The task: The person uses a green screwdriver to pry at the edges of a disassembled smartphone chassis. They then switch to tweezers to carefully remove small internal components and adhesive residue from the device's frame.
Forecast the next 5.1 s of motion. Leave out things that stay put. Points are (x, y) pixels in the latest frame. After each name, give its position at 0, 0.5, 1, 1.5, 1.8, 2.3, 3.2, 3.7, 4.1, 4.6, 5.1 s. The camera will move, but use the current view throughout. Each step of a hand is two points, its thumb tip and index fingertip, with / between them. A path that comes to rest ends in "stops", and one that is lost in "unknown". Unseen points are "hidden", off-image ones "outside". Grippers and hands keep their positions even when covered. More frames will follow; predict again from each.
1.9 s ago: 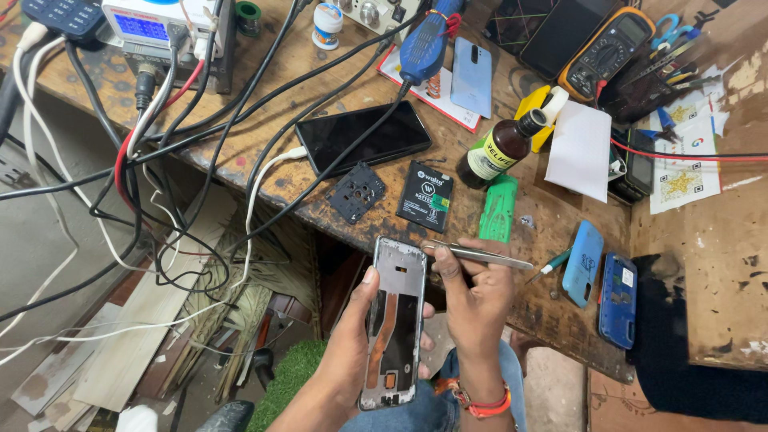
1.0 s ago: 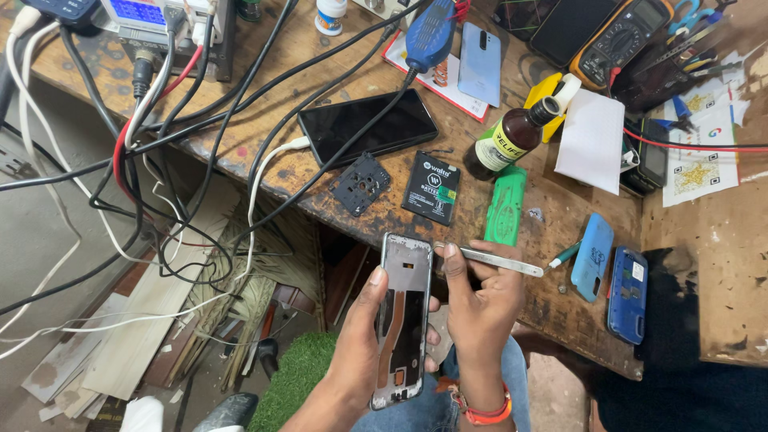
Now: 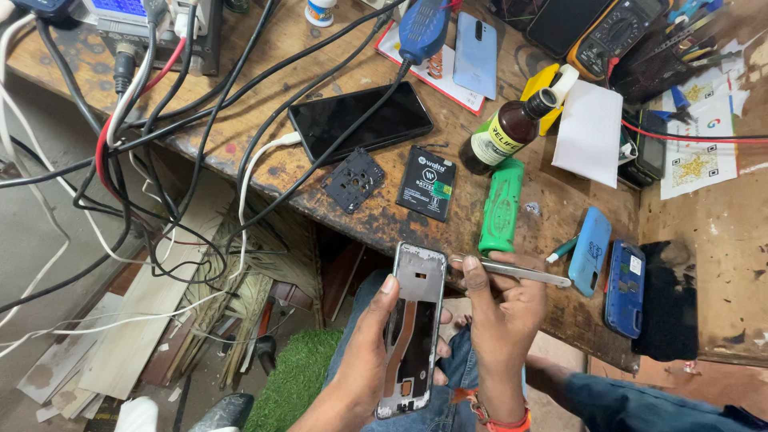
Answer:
disassembled smartphone chassis: (412, 330) (415, 327) (417, 326) (417, 327) (417, 329) (418, 331) (388, 308) (387, 295) (388, 293) (389, 293) (381, 288)
curved metal tweezers: (516, 271) (515, 259) (512, 263) (515, 265) (512, 262) (509, 293) (475, 293) (470, 232) (484, 294) (447, 361) (436, 326)
left hand: (387, 279)/(436, 297) (390, 277)/(437, 292) (391, 279)/(434, 288) (392, 277)/(450, 303) (391, 279)/(450, 304) (393, 288)/(434, 284) (351, 264)/(409, 270) (349, 260)/(410, 274) (354, 264)/(411, 277) (355, 267)/(406, 277) (349, 263)/(400, 271)
right hand: (472, 264)/(496, 257) (471, 254)/(493, 248) (470, 257)/(493, 250) (474, 258)/(494, 250) (473, 253)/(493, 248) (465, 280)/(489, 274) (433, 285)/(456, 277) (431, 229)/(453, 222) (437, 288)/(455, 277) (424, 340)/(432, 313) (420, 309)/(422, 284)

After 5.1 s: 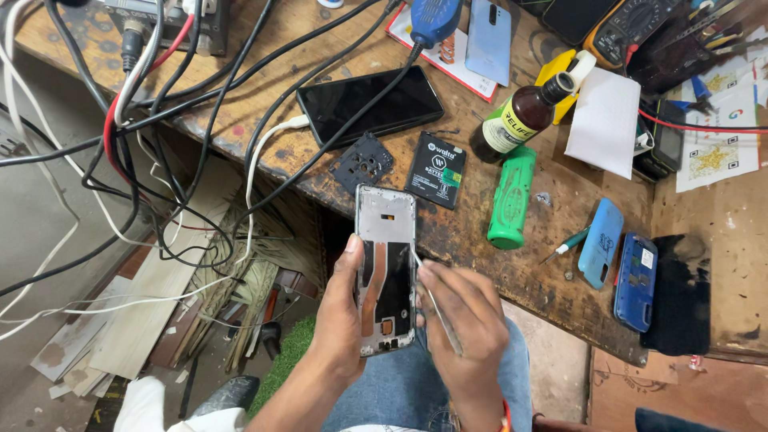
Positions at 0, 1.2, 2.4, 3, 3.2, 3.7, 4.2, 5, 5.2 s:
curved metal tweezers: (439, 308) (464, 262) (461, 234) (464, 272) (461, 245) (464, 310) (461, 324) (464, 395) (464, 373)
right hand: (424, 292)/(426, 266) (439, 254)/(445, 240) (432, 209)/(442, 206) (429, 243)/(439, 237) (430, 226)/(439, 219) (433, 279)/(445, 270) (433, 299)/(445, 289) (431, 355)/(442, 344) (435, 340)/(446, 332)

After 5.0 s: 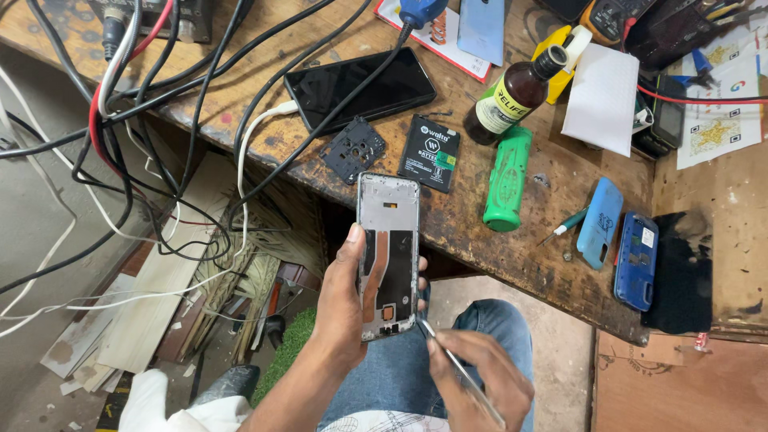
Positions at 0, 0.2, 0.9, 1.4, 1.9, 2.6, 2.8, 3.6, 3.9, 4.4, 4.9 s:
disassembled smartphone chassis: (388, 257) (388, 257) (383, 260) (358, 289) (363, 305) (354, 279) (353, 278) (355, 276) (353, 268) (355, 273) (359, 271)
curved metal tweezers: (466, 376) (466, 354) (479, 365) (462, 244) (459, 251) (459, 219) (463, 222) (462, 218) (443, 210) (448, 185) (452, 183)
left hand: (351, 229)/(404, 236) (351, 230)/(405, 237) (347, 245)/(399, 234) (408, 306)/(343, 231) (421, 319)/(350, 272) (406, 295)/(332, 248) (405, 291)/(334, 245) (410, 287)/(339, 240) (407, 284)/(336, 236) (407, 283)/(337, 237) (413, 284)/(343, 239)
right hand: (433, 338)/(443, 327) (435, 323)/(447, 314) (441, 337)/(452, 327) (422, 228)/(431, 217) (418, 233)/(427, 223) (417, 207)/(427, 197) (419, 206)/(427, 198) (419, 204)/(426, 194) (411, 198)/(418, 187) (405, 188)/(421, 170) (407, 185)/(422, 172)

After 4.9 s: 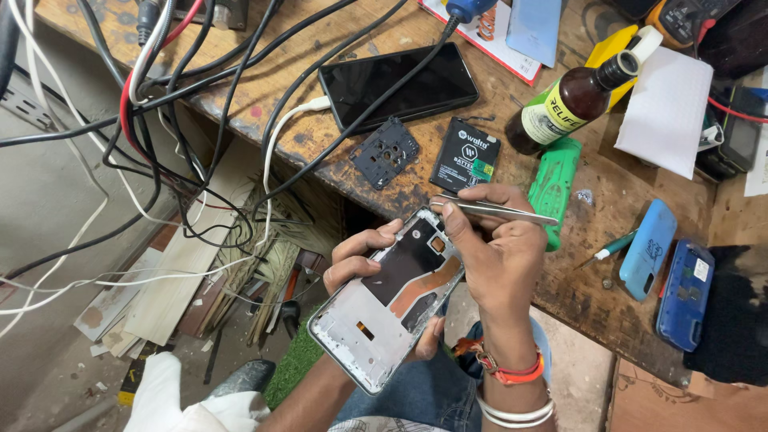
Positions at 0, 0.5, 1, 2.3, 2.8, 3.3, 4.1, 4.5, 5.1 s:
right hand: (448, 208)/(466, 194) (453, 204)/(469, 193) (462, 209)/(480, 198) (451, 210)/(466, 196) (457, 209)/(473, 196) (462, 209)/(478, 198) (458, 209)/(475, 199) (454, 218)/(470, 206) (456, 223)/(474, 204)

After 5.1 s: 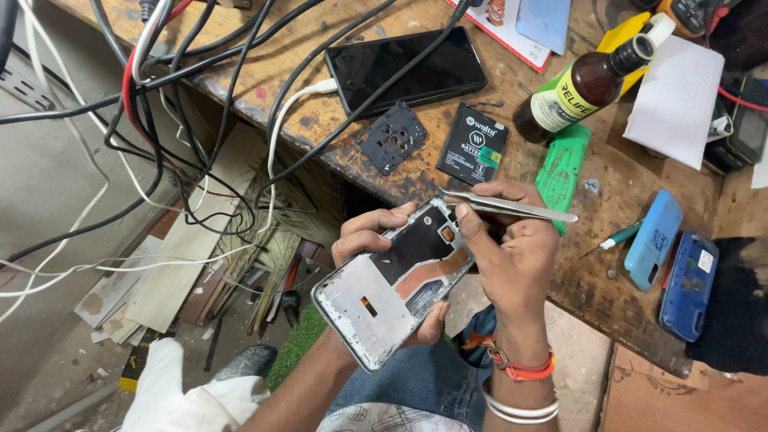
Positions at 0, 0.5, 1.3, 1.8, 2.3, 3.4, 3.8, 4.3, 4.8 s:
curved metal tweezers: (512, 206) (508, 210) (526, 211) (536, 204) (528, 195) (517, 183) (515, 182) (523, 188) (521, 190)
right hand: (462, 210)/(480, 191) (461, 210)/(474, 197) (472, 206)/(485, 196) (486, 203)/(503, 188) (480, 198)/(507, 186) (470, 191)/(501, 177) (465, 189)/(496, 173) (474, 188)/(504, 179) (471, 187)/(501, 176)

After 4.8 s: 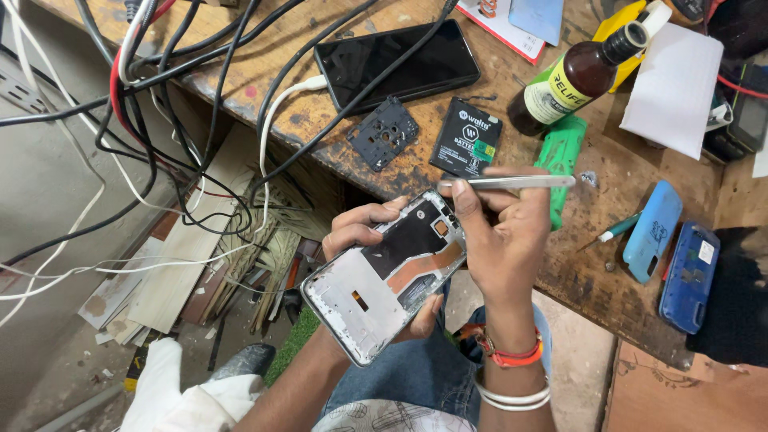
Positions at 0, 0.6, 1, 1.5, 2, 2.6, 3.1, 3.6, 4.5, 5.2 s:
curved metal tweezers: (512, 182) (516, 183) (510, 180) (514, 184) (519, 189) (518, 186) (527, 189) stops
right hand: (460, 181)/(491, 169) (462, 188)/(494, 176) (460, 189)/(492, 177) (463, 187)/(494, 174) (466, 192)/(500, 179) (471, 190)/(501, 178) stops

